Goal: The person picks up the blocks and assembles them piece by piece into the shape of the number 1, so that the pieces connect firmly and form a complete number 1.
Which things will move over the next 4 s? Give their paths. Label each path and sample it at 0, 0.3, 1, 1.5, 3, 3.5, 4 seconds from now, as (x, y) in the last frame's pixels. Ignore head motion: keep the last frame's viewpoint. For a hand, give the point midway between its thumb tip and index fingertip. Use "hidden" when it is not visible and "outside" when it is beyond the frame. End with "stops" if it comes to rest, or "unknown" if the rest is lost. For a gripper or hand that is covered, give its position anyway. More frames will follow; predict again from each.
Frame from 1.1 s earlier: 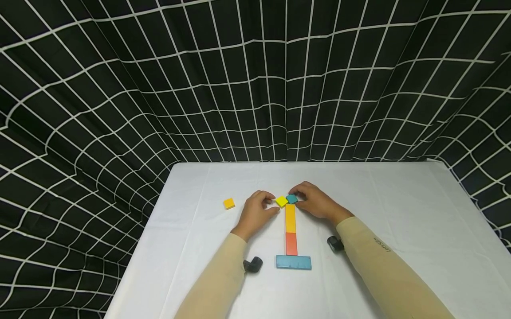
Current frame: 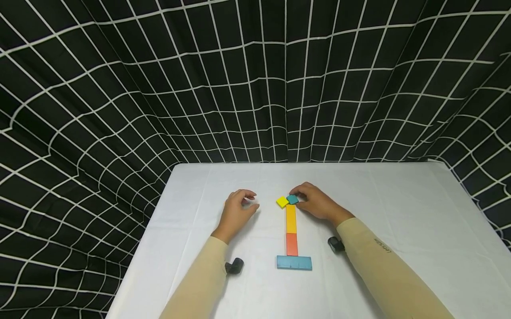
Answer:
small orange square block: (229, 204) (229, 204) (229, 204) (230, 203) (231, 204) (237, 201) (243, 202)
left hand: (262, 200) (256, 200) (239, 199) (236, 203) (238, 204) (244, 202) (250, 203)

